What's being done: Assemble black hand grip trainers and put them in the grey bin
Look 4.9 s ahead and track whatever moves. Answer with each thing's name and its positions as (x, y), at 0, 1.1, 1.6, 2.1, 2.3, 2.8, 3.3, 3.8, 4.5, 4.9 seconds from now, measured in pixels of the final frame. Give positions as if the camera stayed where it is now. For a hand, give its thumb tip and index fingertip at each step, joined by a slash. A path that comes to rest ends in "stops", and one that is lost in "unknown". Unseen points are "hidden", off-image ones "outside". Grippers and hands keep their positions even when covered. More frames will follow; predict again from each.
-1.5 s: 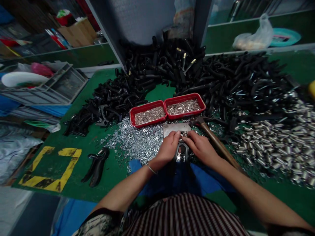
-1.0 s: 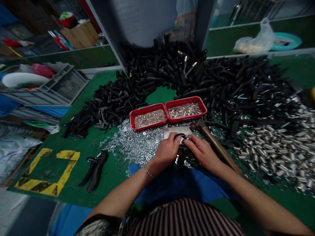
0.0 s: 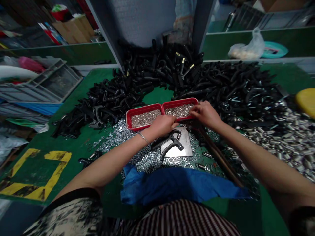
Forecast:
black hand grip trainer: (171, 142) (172, 144) (175, 141) (177, 143) (176, 142) (176, 143) (173, 144) (175, 143) (175, 143) (175, 148)
wooden-handled hammer: (214, 149) (214, 149) (214, 149) (204, 137) (200, 132) (200, 141) (237, 155) (233, 154) (227, 152) (227, 152)
red-handled screwdriver: hidden hidden hidden hidden hidden hidden (196, 130) (197, 117) (185, 125) (173, 130)
left hand: (178, 122)/(174, 122) (170, 131)/(169, 133) (175, 136)/(172, 135) (177, 137)/(174, 138) (175, 147)/(176, 143) (173, 147)/(176, 138) (169, 138)/(169, 128) (174, 146)/(170, 134) stops
right hand: (189, 113)/(189, 113) (184, 128)/(186, 130) (180, 130)/(181, 132) (180, 131)/(181, 132) (196, 136)/(202, 132) (199, 143)/(200, 142) (221, 135)/(222, 136) (193, 124)/(196, 121) (180, 125)/(182, 124) (171, 133)/(172, 128)

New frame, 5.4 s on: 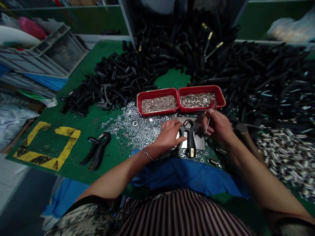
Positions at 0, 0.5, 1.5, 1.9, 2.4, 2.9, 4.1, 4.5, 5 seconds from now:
wooden-handled hammer: (251, 145) (251, 145) (251, 145) (251, 145) (251, 145) (251, 145) hidden (231, 139) (216, 139)
red-handled screwdriver: (210, 113) (213, 118) (218, 126) stops
left hand: (186, 139)/(185, 125) (151, 102)/(151, 103) (147, 105)/(147, 102) (164, 122)/(165, 123) (177, 128)/(175, 129) (186, 127)/(184, 128) (173, 111)/(176, 109) (158, 100)/(160, 99) (158, 102)/(159, 102)
right hand: (211, 109)/(204, 116) (178, 104)/(178, 107) (194, 123)/(194, 122) (189, 130)/(190, 131) (186, 130)/(187, 130) (187, 130)/(187, 131) unknown

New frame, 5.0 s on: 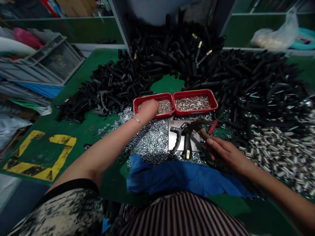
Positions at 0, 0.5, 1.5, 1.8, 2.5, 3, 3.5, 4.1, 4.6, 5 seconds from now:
black hand grip trainer: (182, 140) (182, 140) (185, 140) (186, 140) (186, 141) (109, 149) (92, 156) stops
wooden-handled hammer: (209, 140) (225, 152) (227, 150) (225, 141) (213, 135) (231, 135) (248, 134) (276, 155) stops
black plastic grip handle: hidden hidden hidden hidden hidden hidden hidden (63, 94) (153, 128) (152, 127)
left hand: (154, 107)/(155, 108) (176, 123)/(177, 123) (188, 123)/(186, 124) (187, 125)/(184, 123) (183, 138)/(175, 135) (107, 146)/(105, 144) (92, 120)/(94, 117) (79, 97)/(65, 91) (149, 128)/(154, 120) (149, 126)/(154, 124)
right hand: (206, 141)/(207, 149) (217, 146)/(211, 149) (217, 144)/(213, 149) (217, 141)/(214, 147) (203, 137)/(206, 141) unknown

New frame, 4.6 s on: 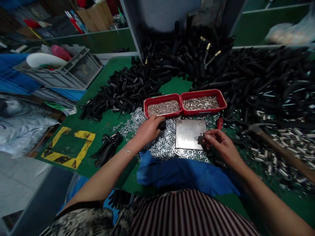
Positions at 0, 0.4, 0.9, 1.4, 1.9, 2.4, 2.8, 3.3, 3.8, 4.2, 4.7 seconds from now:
black plastic grip handle: (161, 125) (161, 125) (174, 129) (179, 134) (180, 125) (184, 130) (186, 133) (165, 129) (179, 133) (180, 139) (174, 132)
silver metal spring: (202, 136) (201, 138) (191, 134) (201, 130) (206, 127) (200, 126) (194, 129) (163, 118) (180, 128) (187, 135) (169, 118)
left hand: (158, 125)/(162, 118) (158, 124)/(162, 123) (189, 135)/(189, 131) (180, 137)/(185, 130) (183, 128)/(185, 119) (195, 127)/(191, 127) (196, 131)/(191, 135) (169, 119)/(167, 122) (183, 132)/(181, 135) (187, 143)/(184, 140) (177, 122)/(179, 126)
right hand: (205, 136)/(206, 135) (203, 136)/(203, 136) (195, 134)/(194, 134) (198, 131)/(198, 129) (205, 127)/(204, 125) (200, 125)/(200, 124) (196, 129)/(193, 126) (187, 141)/(185, 142) (195, 126)/(194, 125) (186, 137)/(189, 136) (199, 133)/(197, 131)

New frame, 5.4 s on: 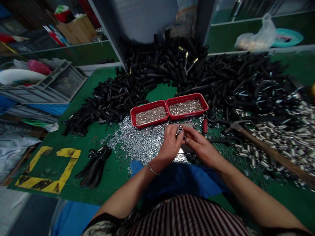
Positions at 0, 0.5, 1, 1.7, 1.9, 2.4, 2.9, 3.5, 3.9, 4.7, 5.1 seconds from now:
black plastic grip handle: (178, 135) (176, 136) (163, 139) (172, 139) (174, 141) (179, 131) (183, 133) (185, 135) stops
silver metal spring: (179, 130) (173, 129) (157, 126) (168, 132) (170, 130) (170, 115) (173, 119) (177, 120) (178, 121) (177, 120) (180, 117)
left hand: (182, 132)/(182, 129) (176, 128)/(177, 130) (163, 127)/(166, 128) (172, 131)/(173, 133) (174, 131)/(174, 131) (177, 115)/(181, 119) (180, 120)/(181, 122) (184, 121)/(186, 124) (186, 123)/(187, 125) (186, 124)/(185, 124) (191, 124)/(188, 122)
right hand: (184, 138)/(180, 127) (183, 139)/(182, 134) (185, 139)/(183, 138) (179, 138)/(177, 136) (178, 142)/(181, 138) (200, 142)/(198, 140) (261, 111)/(260, 109) (258, 108)/(262, 100) (252, 110)/(258, 104) (257, 105)/(260, 100) (200, 136)/(200, 130)

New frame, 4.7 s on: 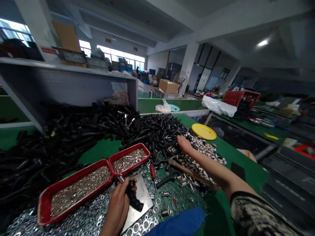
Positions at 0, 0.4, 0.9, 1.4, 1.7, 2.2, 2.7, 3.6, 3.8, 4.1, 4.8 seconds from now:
wooden-handled hammer: (190, 172) (190, 172) (190, 172) (190, 172) (190, 172) (190, 172) (190, 172) (181, 164) (175, 170) (163, 172) (155, 187)
black plastic grip handle: (133, 197) (133, 197) (128, 201) (121, 206) (119, 221) (122, 218) (120, 214) (118, 207) (118, 207) (118, 207) (123, 204)
silver metal spring: (121, 179) (123, 175) (120, 181) (116, 187) (114, 205) (113, 211) (132, 193) stops
right hand: (174, 144)/(175, 141) (145, 187)/(145, 180) (131, 199)/(134, 196) (126, 194)/(128, 202) (127, 205)/(129, 216) (125, 205)/(127, 220) (140, 209)/(143, 213) (179, 167)/(181, 165) (172, 175)/(171, 169) (160, 177)/(160, 171) (155, 192)/(154, 185)

